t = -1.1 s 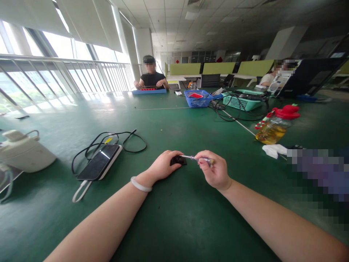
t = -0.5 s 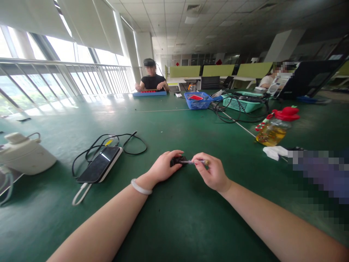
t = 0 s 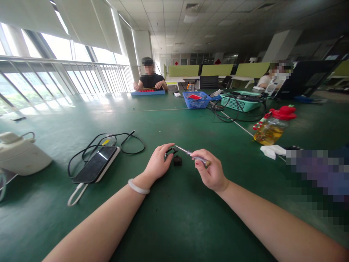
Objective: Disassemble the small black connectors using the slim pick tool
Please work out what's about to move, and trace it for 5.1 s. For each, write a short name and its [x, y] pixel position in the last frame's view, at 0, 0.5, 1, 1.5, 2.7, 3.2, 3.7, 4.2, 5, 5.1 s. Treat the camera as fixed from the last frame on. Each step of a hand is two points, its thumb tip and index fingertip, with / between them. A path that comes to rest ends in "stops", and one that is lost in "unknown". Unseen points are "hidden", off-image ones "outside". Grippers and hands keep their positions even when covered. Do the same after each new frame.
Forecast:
black connector housing frame: [170, 152] [170, 155] [175, 162] [175, 161] [175, 161] [171, 154] [173, 152] [180, 160] [181, 163] [181, 163]
left hand: [175, 159]/[179, 150] [173, 161]/[178, 160] [186, 172]/[190, 161] [184, 168]/[189, 162] [185, 170]/[188, 163] [175, 163]/[177, 154] [178, 159]/[182, 155] [186, 168]/[191, 163] [187, 172]/[192, 164] [186, 172]/[193, 164]
right hand: [200, 167]/[195, 163] [201, 160]/[197, 163] [202, 160]/[199, 163] [201, 163]/[198, 165] [201, 162]/[198, 165] [201, 163]/[198, 165] [203, 160]/[200, 163] [203, 158]/[200, 162] [201, 160]/[200, 166] [201, 161]/[200, 167]

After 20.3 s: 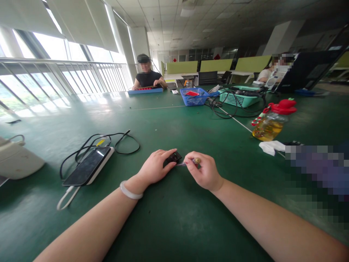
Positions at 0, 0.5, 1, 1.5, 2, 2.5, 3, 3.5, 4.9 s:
slim silver pick tool: [188, 163] [189, 160] [191, 157] [196, 161] [193, 146] [192, 145] [194, 147] [192, 150] [193, 150]
right hand: [191, 166]/[190, 171] [193, 163]/[191, 168] [195, 158]/[194, 163] [202, 160]/[199, 168] [202, 147]/[202, 148] [202, 147]/[204, 145] [203, 149]/[206, 141] [199, 153]/[201, 143] [201, 154]/[201, 142]

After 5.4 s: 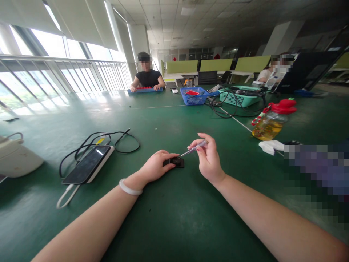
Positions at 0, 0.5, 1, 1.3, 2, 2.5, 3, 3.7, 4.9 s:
left hand: [178, 169]/[183, 160] [180, 175]/[186, 165] stops
right hand: [202, 152]/[202, 140] [200, 147]/[203, 134] [201, 144]/[204, 133] [201, 143]/[204, 133] [204, 143]/[207, 134] [203, 144]/[207, 134] [198, 153]/[200, 138] [199, 144]/[203, 133] [199, 145]/[204, 137]

